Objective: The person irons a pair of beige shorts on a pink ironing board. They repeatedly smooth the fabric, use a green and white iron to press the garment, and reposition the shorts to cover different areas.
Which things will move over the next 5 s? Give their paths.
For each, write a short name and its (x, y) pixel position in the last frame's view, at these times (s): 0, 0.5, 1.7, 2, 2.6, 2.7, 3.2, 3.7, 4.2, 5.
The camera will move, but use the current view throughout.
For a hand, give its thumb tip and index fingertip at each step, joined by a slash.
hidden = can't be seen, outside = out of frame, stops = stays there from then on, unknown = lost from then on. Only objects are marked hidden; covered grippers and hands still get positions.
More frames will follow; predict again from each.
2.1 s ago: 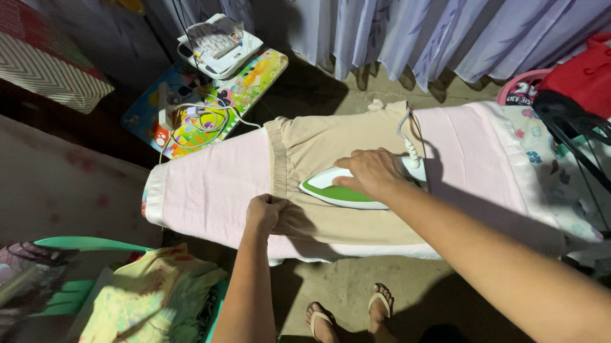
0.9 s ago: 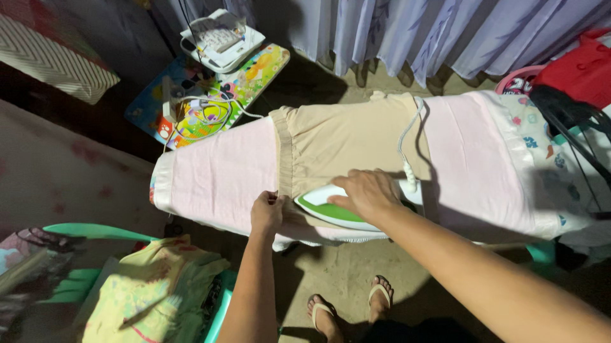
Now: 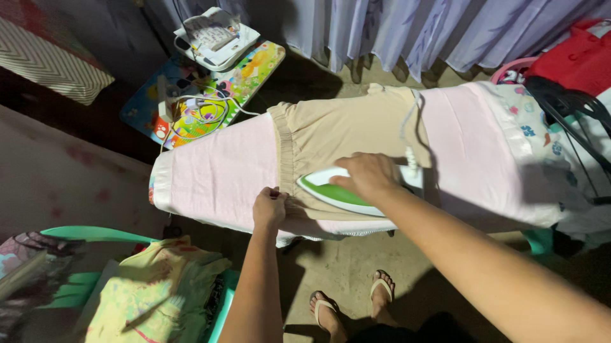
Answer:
beige shorts: (348, 151) (351, 154) (357, 156) (357, 156) (373, 148) (375, 145) (374, 129) (405, 112) (299, 26) (454, 92)
green and white iron: (355, 191) (428, 191) (498, 190) (507, 168) (511, 158) stops
left hand: (285, 193)/(278, 195) (283, 194)/(278, 192) (354, 231)/(342, 182) (335, 214)/(340, 184) (313, 190)/(313, 180) (315, 184)/(314, 175) (307, 146)/(300, 144) (324, 95)/(319, 94) outside unknown
right hand: (333, 183)/(338, 165) (412, 184)/(411, 167) (472, 158)/(480, 149) (496, 127)/(494, 146) (492, 108)/(491, 101) (460, 112)/(459, 103) (403, 180)/(399, 174) (337, 130)/(353, 111) outside unknown

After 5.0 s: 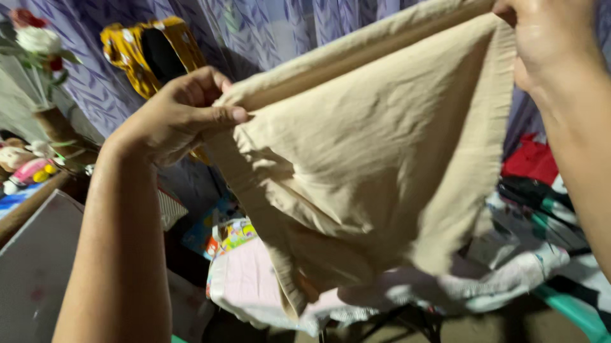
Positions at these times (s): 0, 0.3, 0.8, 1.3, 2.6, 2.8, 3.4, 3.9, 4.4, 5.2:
beige shorts: (368, 157) (393, 231) (383, 246) (390, 246) (389, 240) (392, 237) (392, 237) (390, 253) (391, 263) (394, 262)
green and white iron: (513, 225) (513, 225) (513, 225) (513, 225) (513, 225) (513, 225) (515, 228) (419, 210) (400, 213) (419, 200)
left hand: (241, 114)/(232, 100) (302, 208)/(298, 203) (319, 210)/(311, 207) (328, 225)/(322, 234) (335, 215)/(321, 205) (358, 208)/(346, 193) (372, 212)/(359, 198) (330, 238)/(316, 226) (324, 245)/(319, 248) (326, 245)/(321, 247)
right hand: outside/(507, 3) (477, 129)/(479, 136) (435, 182)/(440, 183) (430, 195)/(430, 183) (430, 193)/(430, 187) (482, 178)/(480, 173) (518, 217)/(519, 209) (405, 210)/(406, 200) (381, 212)/(386, 203) (402, 198)/(408, 190)

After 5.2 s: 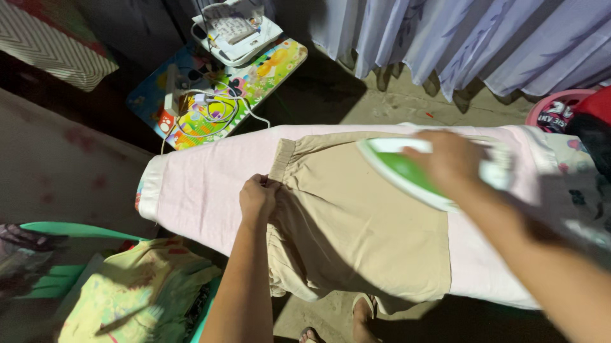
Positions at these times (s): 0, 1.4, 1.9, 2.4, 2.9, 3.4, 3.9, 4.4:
beige shorts: (359, 219) (341, 200) (346, 208) (345, 204) (354, 205) (354, 207) (364, 213) (358, 213)
green and white iron: (430, 171) (337, 236) (417, 256) (338, 229) (442, 244) (525, 227) (523, 219) (523, 219)
left hand: (276, 183)/(269, 181) (271, 200)/(267, 205) (271, 200)/(266, 206) (272, 197)/(271, 204) (275, 197)/(274, 205) (279, 189)/(265, 186) (299, 197)/(302, 196) (292, 213)/(305, 206)
right hand: (403, 154)/(415, 138) (330, 210)/(340, 195) (418, 212)/(432, 197) (325, 204)/(336, 187) (427, 211)/(442, 198) (534, 174)/(527, 195) (519, 151)/(516, 142) (404, 200)/(457, 188)

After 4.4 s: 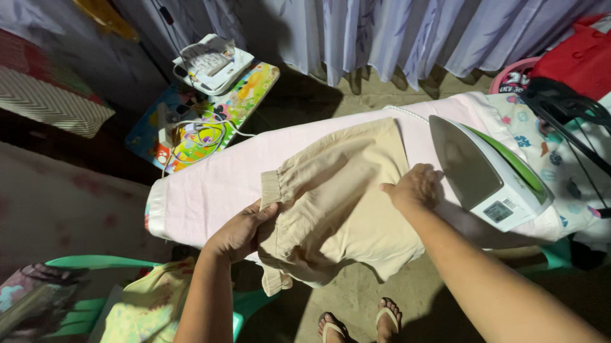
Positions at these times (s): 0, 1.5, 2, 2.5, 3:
beige shorts: (339, 202) (324, 196) (322, 201) (325, 204) (327, 203)
left hand: (275, 206)/(287, 201) (252, 192)/(260, 205) (252, 212)/(259, 218) (243, 169)/(239, 175) (240, 158)/(243, 166)
right hand: (380, 184)/(426, 165) (384, 176)/(400, 184) (399, 172)/(415, 179) (409, 149)/(419, 144) (383, 133)/(397, 120)

